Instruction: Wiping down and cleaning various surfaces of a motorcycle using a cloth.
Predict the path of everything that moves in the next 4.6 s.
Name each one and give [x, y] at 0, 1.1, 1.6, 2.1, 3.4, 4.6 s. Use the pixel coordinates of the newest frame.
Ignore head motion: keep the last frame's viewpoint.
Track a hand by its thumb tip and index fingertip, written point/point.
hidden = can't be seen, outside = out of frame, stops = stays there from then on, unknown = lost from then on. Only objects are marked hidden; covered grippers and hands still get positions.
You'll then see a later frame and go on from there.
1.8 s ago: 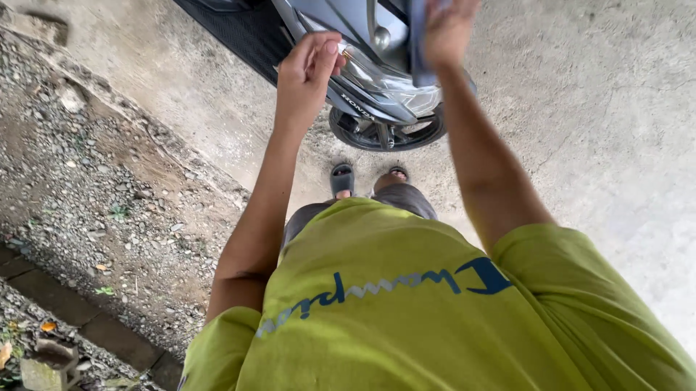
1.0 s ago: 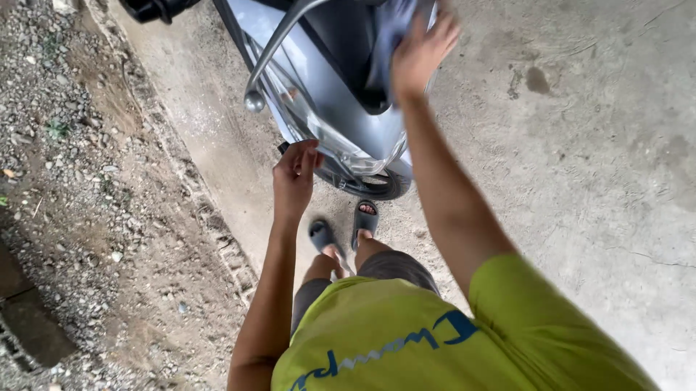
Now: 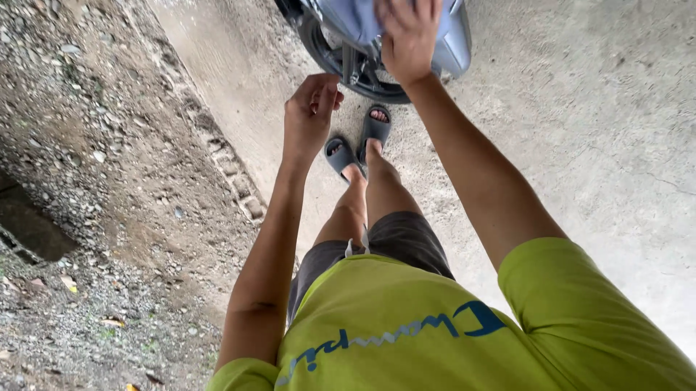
blue-grey cleaning cloth: [372, 16] [441, 31] [430, 31] [443, 32] outside outside
left hand: [333, 79]/[338, 76] [390, 110]/[392, 110] [437, 102]/[437, 100] [452, 81]/[452, 79] outside outside
right hand: [394, 30]/[368, 9] [447, 27]/[445, 34] outside [455, 15]/[442, 30] outside outside

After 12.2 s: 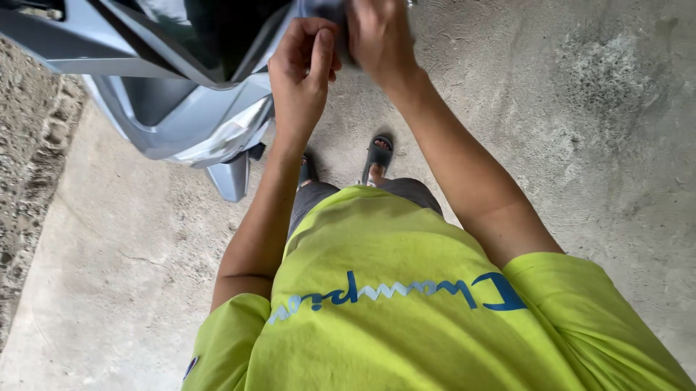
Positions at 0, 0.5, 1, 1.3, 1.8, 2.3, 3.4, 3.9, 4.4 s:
blue-grey cleaning cloth: [332, 20] [379, 23] [414, 19] [350, 48] [306, 84] [264, 118] [264, 124] [274, 128] [282, 131]
left hand: [325, 32]/[333, 35] [382, 30]/[388, 29] [342, 40]/[349, 37] [291, 69]/[298, 65] [229, 119]/[239, 115] [222, 143]/[231, 140] [223, 182]/[229, 178] [231, 219]/[237, 214] [213, 204]/[221, 201]
right hand: [352, 4]/[351, 8] [378, 20]/[381, 5] [405, 17]/[394, 18] [365, 36]/[367, 19] [355, 54]/[347, 58] [272, 116]/[273, 114] [272, 119]/[264, 119] unknown

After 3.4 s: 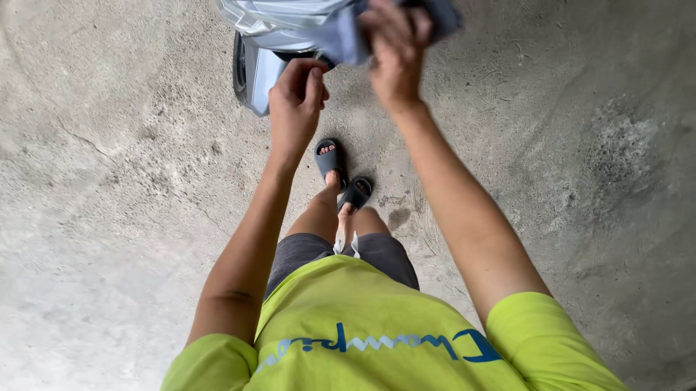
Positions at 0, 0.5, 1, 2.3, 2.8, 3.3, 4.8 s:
blue-grey cleaning cloth: [375, 27] [380, 39] [384, 49] [302, 86] [325, 71] [352, 53] [549, 300]
left hand: [318, 69]/[326, 67] [294, 123]/[301, 121] [268, 97]/[276, 98] [237, 127]/[244, 128] [264, 114]/[272, 116] [300, 101]/[306, 104] [551, 302]/[555, 285]

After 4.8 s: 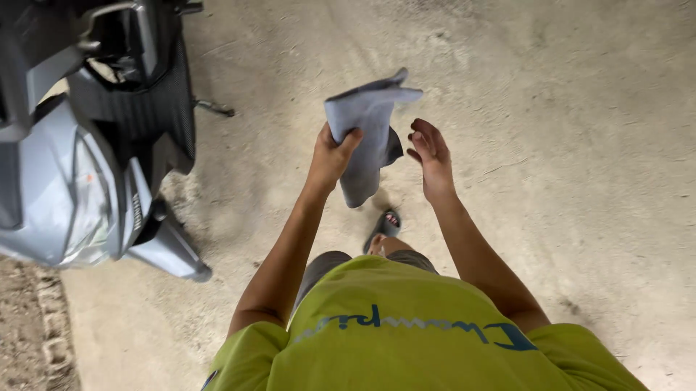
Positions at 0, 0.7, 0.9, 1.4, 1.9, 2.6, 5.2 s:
blue-grey cleaning cloth: [367, 130] outside outside outside outside outside outside
left hand: [360, 131]/[357, 120] outside outside outside outside outside outside
right hand: [416, 134]/[417, 121] outside outside outside outside outside unknown

